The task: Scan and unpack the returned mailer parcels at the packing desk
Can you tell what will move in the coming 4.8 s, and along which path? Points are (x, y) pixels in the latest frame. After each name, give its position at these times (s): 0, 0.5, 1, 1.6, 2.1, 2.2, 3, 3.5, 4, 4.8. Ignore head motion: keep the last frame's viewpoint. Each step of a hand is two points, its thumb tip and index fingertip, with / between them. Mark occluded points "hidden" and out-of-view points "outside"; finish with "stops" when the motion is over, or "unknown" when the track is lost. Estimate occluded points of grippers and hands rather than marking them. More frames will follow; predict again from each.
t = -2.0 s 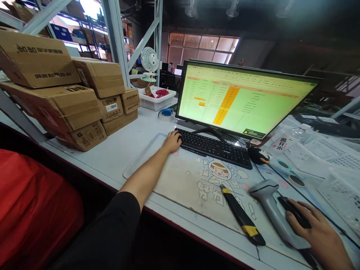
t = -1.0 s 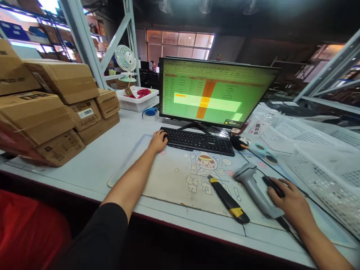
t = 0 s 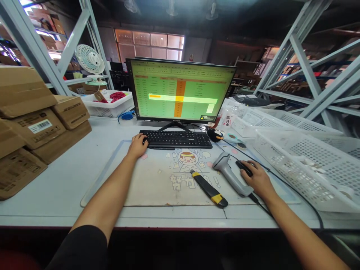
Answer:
left hand: (146, 141)/(147, 137) (146, 141)/(147, 137) (146, 141)/(147, 137) (155, 143)/(154, 138) (158, 146)/(155, 138) (158, 146)/(155, 138) (157, 147)/(155, 139) (150, 142)/(154, 135) (151, 141)/(156, 139) (147, 144)/(155, 140)

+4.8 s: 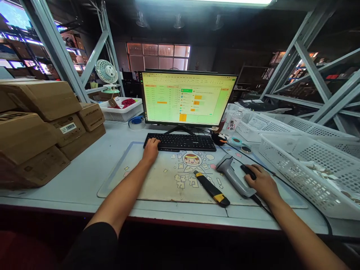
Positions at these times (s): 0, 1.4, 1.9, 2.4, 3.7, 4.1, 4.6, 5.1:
left hand: (154, 145)/(161, 142) (160, 149)/(160, 142) stops

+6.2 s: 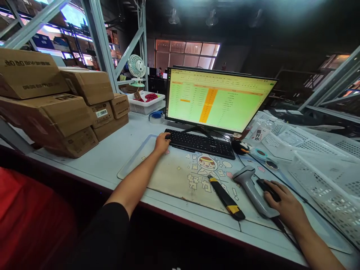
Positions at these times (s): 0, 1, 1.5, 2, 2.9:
black computer mouse: (269, 190) (267, 190) (274, 205) stops
left hand: (168, 140)/(171, 134) (174, 171)/(188, 163) (171, 231)/(198, 210) outside outside
right hand: (264, 190)/(262, 181) (263, 190)/(264, 182) (241, 227)/(239, 223) (224, 252)/(225, 269) outside

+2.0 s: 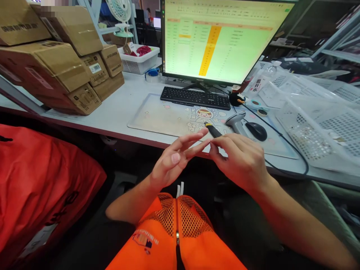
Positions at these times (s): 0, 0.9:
left hand: (180, 153)/(201, 137) (164, 149)/(191, 140)
right hand: (213, 142)/(213, 149) (220, 147)/(219, 153)

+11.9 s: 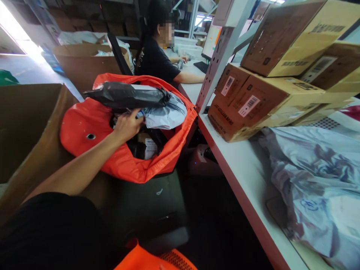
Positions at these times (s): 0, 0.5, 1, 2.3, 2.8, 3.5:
black plastic mailer parcel: (128, 95) (106, 114) hidden hidden hidden hidden
white EMS mailer bag: (164, 113) (158, 140) hidden (338, 213) outside outside
left hand: (140, 123)/(143, 120) (125, 143)/(131, 142) unknown

